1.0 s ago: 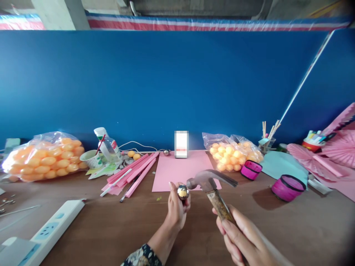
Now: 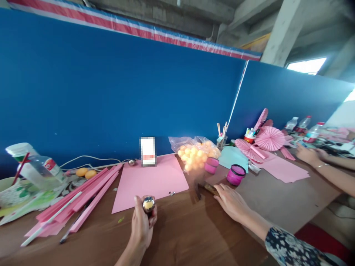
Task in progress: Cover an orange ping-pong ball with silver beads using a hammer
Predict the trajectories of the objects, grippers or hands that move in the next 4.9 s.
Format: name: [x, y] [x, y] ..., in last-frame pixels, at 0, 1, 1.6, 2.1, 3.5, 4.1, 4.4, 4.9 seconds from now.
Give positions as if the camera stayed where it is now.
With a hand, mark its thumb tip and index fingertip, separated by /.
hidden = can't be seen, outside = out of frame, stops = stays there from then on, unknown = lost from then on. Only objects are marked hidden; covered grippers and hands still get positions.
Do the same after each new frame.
wooden-handled claw hammer: [212, 190] [221, 194] stops
orange ping-pong ball with silver beads: [149, 204] [150, 204] [156, 199] [159, 198] [162, 196] stops
left hand: [140, 196]/[155, 199] [142, 196]/[157, 194] [149, 195]/[157, 190] [155, 196]/[157, 189] [163, 198]/[161, 189] stops
right hand: [217, 195]/[215, 191] [175, 193]/[173, 197] [178, 190]/[176, 192] [173, 189]/[173, 193] [171, 192]/[170, 193] stops

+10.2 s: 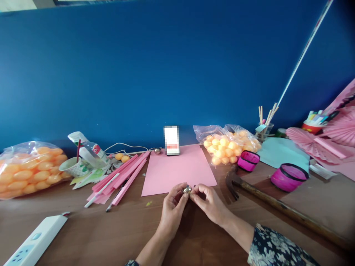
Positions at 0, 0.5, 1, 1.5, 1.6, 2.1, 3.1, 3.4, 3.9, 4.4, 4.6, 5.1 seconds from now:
right hand: [193, 194]/[192, 197] [192, 194]/[192, 198] [192, 195]/[192, 198] [191, 194]/[192, 198] [191, 194]/[192, 198] [192, 195]/[193, 199] [192, 194]/[192, 198] [192, 195]/[193, 199] [193, 195]/[193, 198] [192, 194]/[193, 197] [193, 192]/[193, 196] [193, 190]/[193, 190]

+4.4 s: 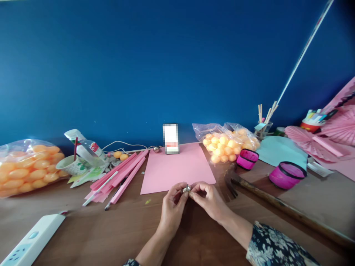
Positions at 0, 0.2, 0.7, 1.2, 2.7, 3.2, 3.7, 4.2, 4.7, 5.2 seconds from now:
wooden-handled claw hammer: [264, 198] [264, 198] [264, 198] [264, 198] [264, 198] [264, 198] [252, 189] [259, 210] [239, 214] [228, 219]
left hand: [188, 193]/[186, 184] [188, 193]/[187, 185] [187, 191]/[186, 183] [183, 189]/[185, 183] [184, 189]/[185, 185] [184, 191]/[187, 185] [182, 190]/[183, 183] [187, 195]/[183, 183] [192, 198]/[188, 182] [194, 200]/[189, 182]
right hand: [192, 192]/[192, 195] [192, 191]/[192, 194] [193, 188]/[192, 188] [189, 195]/[188, 186] [190, 193]/[185, 179] [232, 189]/[228, 176] [258, 194]/[247, 182] [249, 203]/[245, 205] [231, 215]/[222, 208] [216, 214]/[216, 219]

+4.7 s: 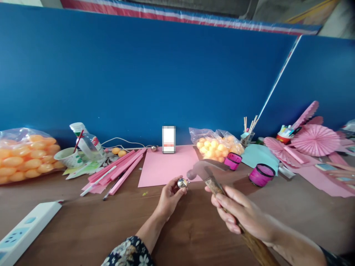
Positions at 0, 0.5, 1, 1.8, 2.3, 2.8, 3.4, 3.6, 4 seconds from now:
wooden-handled claw hammer: [223, 199] [214, 204] [215, 199] [236, 208] [228, 208] [226, 211] [225, 211] [223, 210] [217, 192]
left hand: [187, 188]/[184, 176] [188, 190]/[184, 177] [188, 188]/[187, 183] [187, 187]/[185, 180] [184, 185]/[184, 183] [184, 189]/[183, 183] stops
right hand: [217, 194]/[210, 192] [206, 195]/[206, 201] [207, 195]/[205, 199] [237, 214]/[235, 209] [240, 221]/[235, 216] [240, 222]/[235, 215] [239, 220]/[233, 214] [236, 217]/[232, 212] [224, 200]/[221, 190]

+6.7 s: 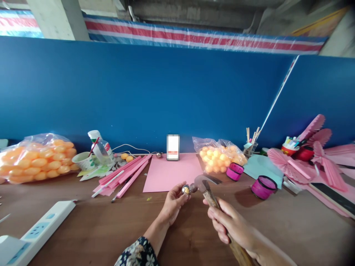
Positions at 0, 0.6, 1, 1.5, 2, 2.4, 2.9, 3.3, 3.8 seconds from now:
left hand: [188, 194]/[186, 182] [190, 195]/[189, 185] [191, 195]/[191, 189] [192, 196]/[190, 188] [191, 194]/[189, 190] [192, 196]/[188, 185] stops
right hand: [210, 205]/[206, 202] [209, 203]/[205, 200] [209, 204]/[204, 200] [207, 206]/[203, 201] [207, 204]/[203, 201] [209, 205]/[205, 202] [207, 205]/[203, 202] [206, 208]/[202, 204] [218, 201]/[212, 203]

